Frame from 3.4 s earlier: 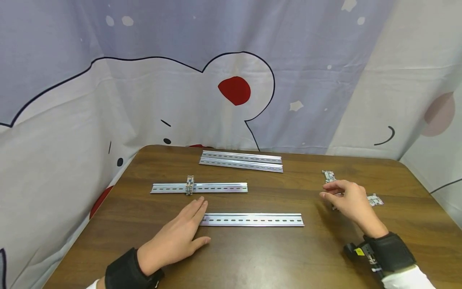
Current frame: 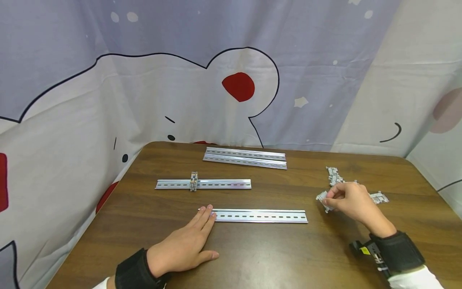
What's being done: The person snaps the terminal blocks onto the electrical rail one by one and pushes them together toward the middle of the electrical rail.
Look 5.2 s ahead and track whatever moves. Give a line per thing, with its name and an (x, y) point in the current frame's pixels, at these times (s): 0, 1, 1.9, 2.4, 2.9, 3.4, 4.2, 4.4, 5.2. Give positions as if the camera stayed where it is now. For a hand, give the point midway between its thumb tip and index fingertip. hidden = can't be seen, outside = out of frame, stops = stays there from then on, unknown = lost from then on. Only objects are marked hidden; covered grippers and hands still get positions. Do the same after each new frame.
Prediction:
gray terminal block: (324, 201) (310, 214) (305, 216) (304, 215) (305, 215) (304, 214) (298, 214) (293, 214) (278, 214)
right hand: (321, 199) (303, 207) (302, 206) (301, 205) (296, 208) (300, 210) (294, 208) (290, 208) (274, 209)

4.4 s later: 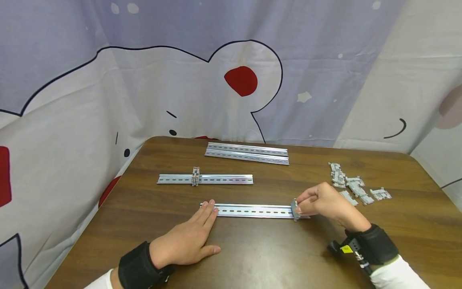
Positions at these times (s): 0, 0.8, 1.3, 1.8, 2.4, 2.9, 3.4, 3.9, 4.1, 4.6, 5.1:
gray terminal block: (295, 210) (280, 210) (268, 209) (257, 209) (250, 209) stops
right hand: (292, 204) (276, 205) (265, 205) (254, 204) (247, 204) (246, 205) (248, 201) (266, 183) (277, 175) (309, 163) (337, 165)

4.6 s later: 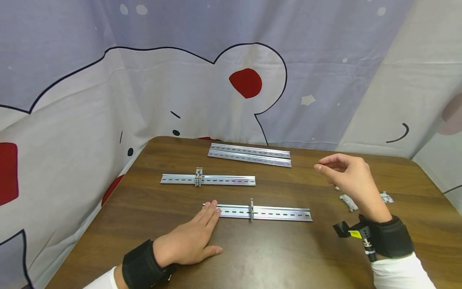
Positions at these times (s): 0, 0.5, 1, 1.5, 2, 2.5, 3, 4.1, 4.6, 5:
gray terminal block: (349, 202) (349, 202) (349, 202) (349, 202) (350, 201) (349, 201) (349, 200) (342, 197) (332, 198) (322, 206)
right hand: (312, 165) (340, 168) (344, 182) (347, 195) (343, 200) (343, 199) (343, 198) (335, 193) (325, 194) (315, 201)

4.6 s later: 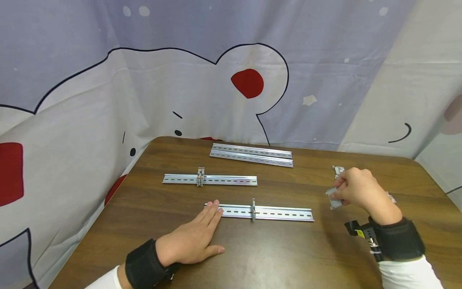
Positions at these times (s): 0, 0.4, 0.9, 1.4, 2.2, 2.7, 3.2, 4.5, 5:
gray terminal block: (334, 198) (324, 206) (314, 212) (313, 213) (312, 213) (312, 213) (311, 213) (309, 213) (300, 212)
right hand: (327, 194) (317, 201) (309, 206) (308, 207) (309, 204) (308, 203) (305, 205) (306, 208) (297, 207)

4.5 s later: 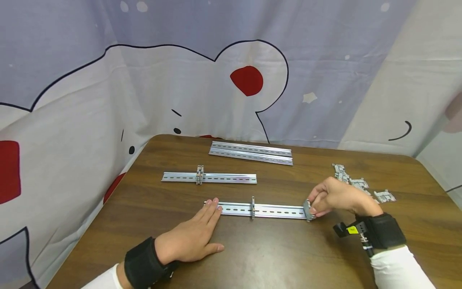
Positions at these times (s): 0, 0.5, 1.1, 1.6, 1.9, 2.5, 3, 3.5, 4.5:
gray terminal block: (308, 211) (300, 211) (284, 210) (273, 209) (267, 208) (259, 208) (256, 207) stops
right hand: (306, 207) (297, 206) (282, 205) (271, 204) (266, 204) (258, 203) (253, 204) (253, 205) (264, 195)

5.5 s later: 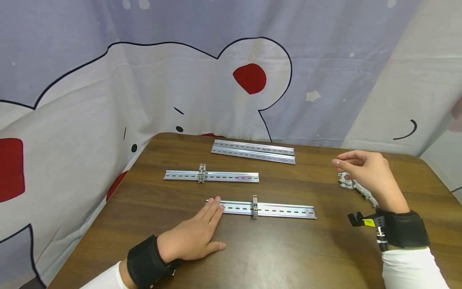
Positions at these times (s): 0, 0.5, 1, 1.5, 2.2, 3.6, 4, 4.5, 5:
gray terminal block: (363, 190) (363, 190) (363, 190) (364, 190) (361, 189) (349, 188) (341, 198) (322, 208) (316, 210)
right hand: (329, 161) (354, 166) (358, 183) (358, 185) (355, 184) (343, 186) (337, 194) (317, 203) (312, 206)

